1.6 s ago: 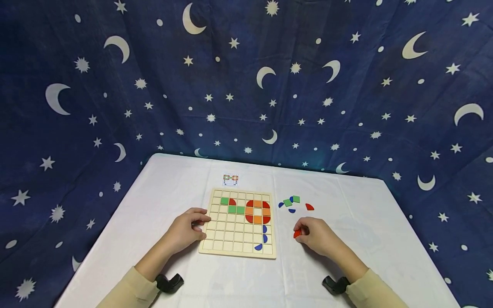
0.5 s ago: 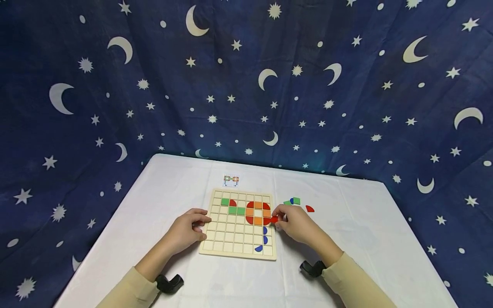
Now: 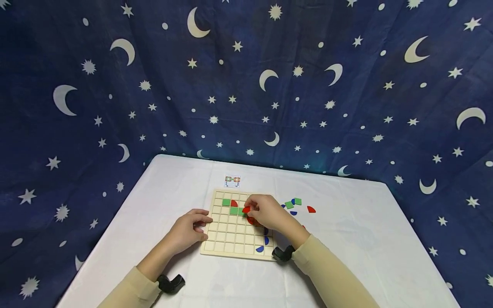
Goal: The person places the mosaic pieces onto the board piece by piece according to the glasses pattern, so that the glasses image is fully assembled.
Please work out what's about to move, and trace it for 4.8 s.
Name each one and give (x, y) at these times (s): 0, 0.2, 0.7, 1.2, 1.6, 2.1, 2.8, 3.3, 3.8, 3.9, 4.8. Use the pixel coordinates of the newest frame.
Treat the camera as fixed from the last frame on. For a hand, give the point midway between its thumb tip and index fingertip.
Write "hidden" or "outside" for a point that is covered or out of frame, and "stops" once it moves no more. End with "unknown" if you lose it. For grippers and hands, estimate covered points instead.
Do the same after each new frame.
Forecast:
red quarter-circle piece: (246, 210) (235, 205) (219, 201) stops
green square piece: (298, 201) (298, 201) (298, 201) (298, 201) (298, 201) (298, 201) (298, 201) (298, 201) (298, 201) (298, 201) (265, 206)
right hand: (247, 212) (235, 208) (219, 203) (220, 203) (221, 203) (230, 205) (278, 217) (301, 209) (301, 203) (301, 203) (267, 208)

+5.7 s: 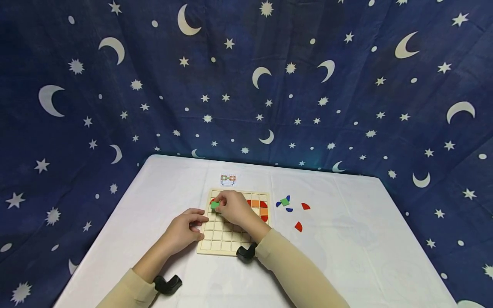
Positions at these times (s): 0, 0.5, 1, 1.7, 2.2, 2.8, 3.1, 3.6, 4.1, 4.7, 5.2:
red quarter-circle piece: (299, 227) (299, 227) (299, 227) (299, 227) (299, 227) (299, 227) (299, 227) (297, 226) (292, 228) (285, 226) (267, 221)
right hand: (216, 207) (214, 210) (215, 210) (220, 207) (244, 208) (286, 219) (302, 223) (299, 230) (294, 232) (287, 230) (270, 224)

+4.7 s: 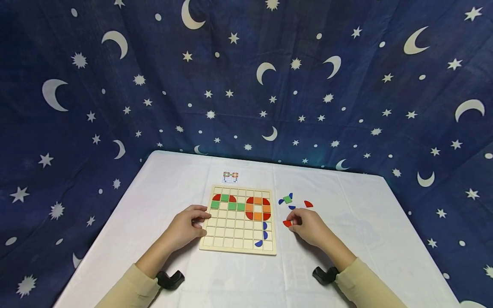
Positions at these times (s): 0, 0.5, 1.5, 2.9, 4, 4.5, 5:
red quarter-circle piece: (288, 223) (270, 218) (216, 210) stops
right hand: (290, 227) (273, 222) (218, 213) (222, 213) (282, 210) (291, 202) (289, 201)

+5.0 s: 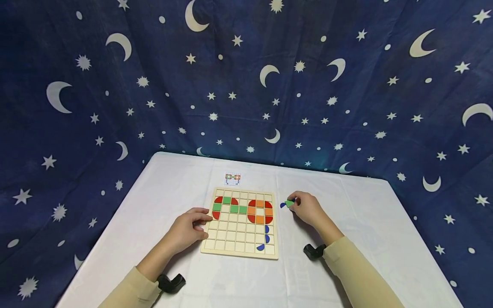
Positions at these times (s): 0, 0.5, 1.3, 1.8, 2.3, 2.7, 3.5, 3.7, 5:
green square piece: (290, 204) (290, 204) (291, 207) (273, 210) (237, 213) (227, 215) stops
right hand: (291, 204) (292, 204) (296, 206) (276, 209) (242, 212) (230, 214) (226, 219) (226, 218) (271, 215)

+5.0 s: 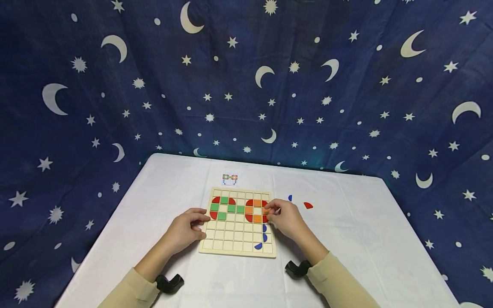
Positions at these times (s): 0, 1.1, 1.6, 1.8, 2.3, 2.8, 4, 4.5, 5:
red quarter-circle piece: (308, 205) (307, 204) (308, 205) (304, 207) (298, 208) (294, 211) (275, 212) (246, 214) (231, 215)
right hand: (268, 214) (305, 205) (309, 207) (307, 208) (298, 210) (295, 214) (275, 216) (245, 218) (230, 218)

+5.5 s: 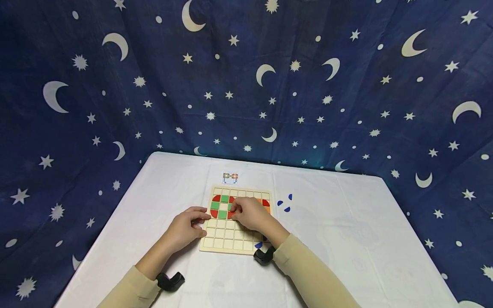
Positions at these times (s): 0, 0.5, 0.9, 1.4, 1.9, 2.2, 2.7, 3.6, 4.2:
blue half-circle piece: (280, 203) (280, 203) (280, 203) (280, 203) (280, 203) (278, 202) (279, 202) (256, 213) (222, 219)
right hand: (232, 217) (232, 216) (246, 213) (272, 210) (283, 206) (280, 204) (281, 204) (256, 216) (222, 222)

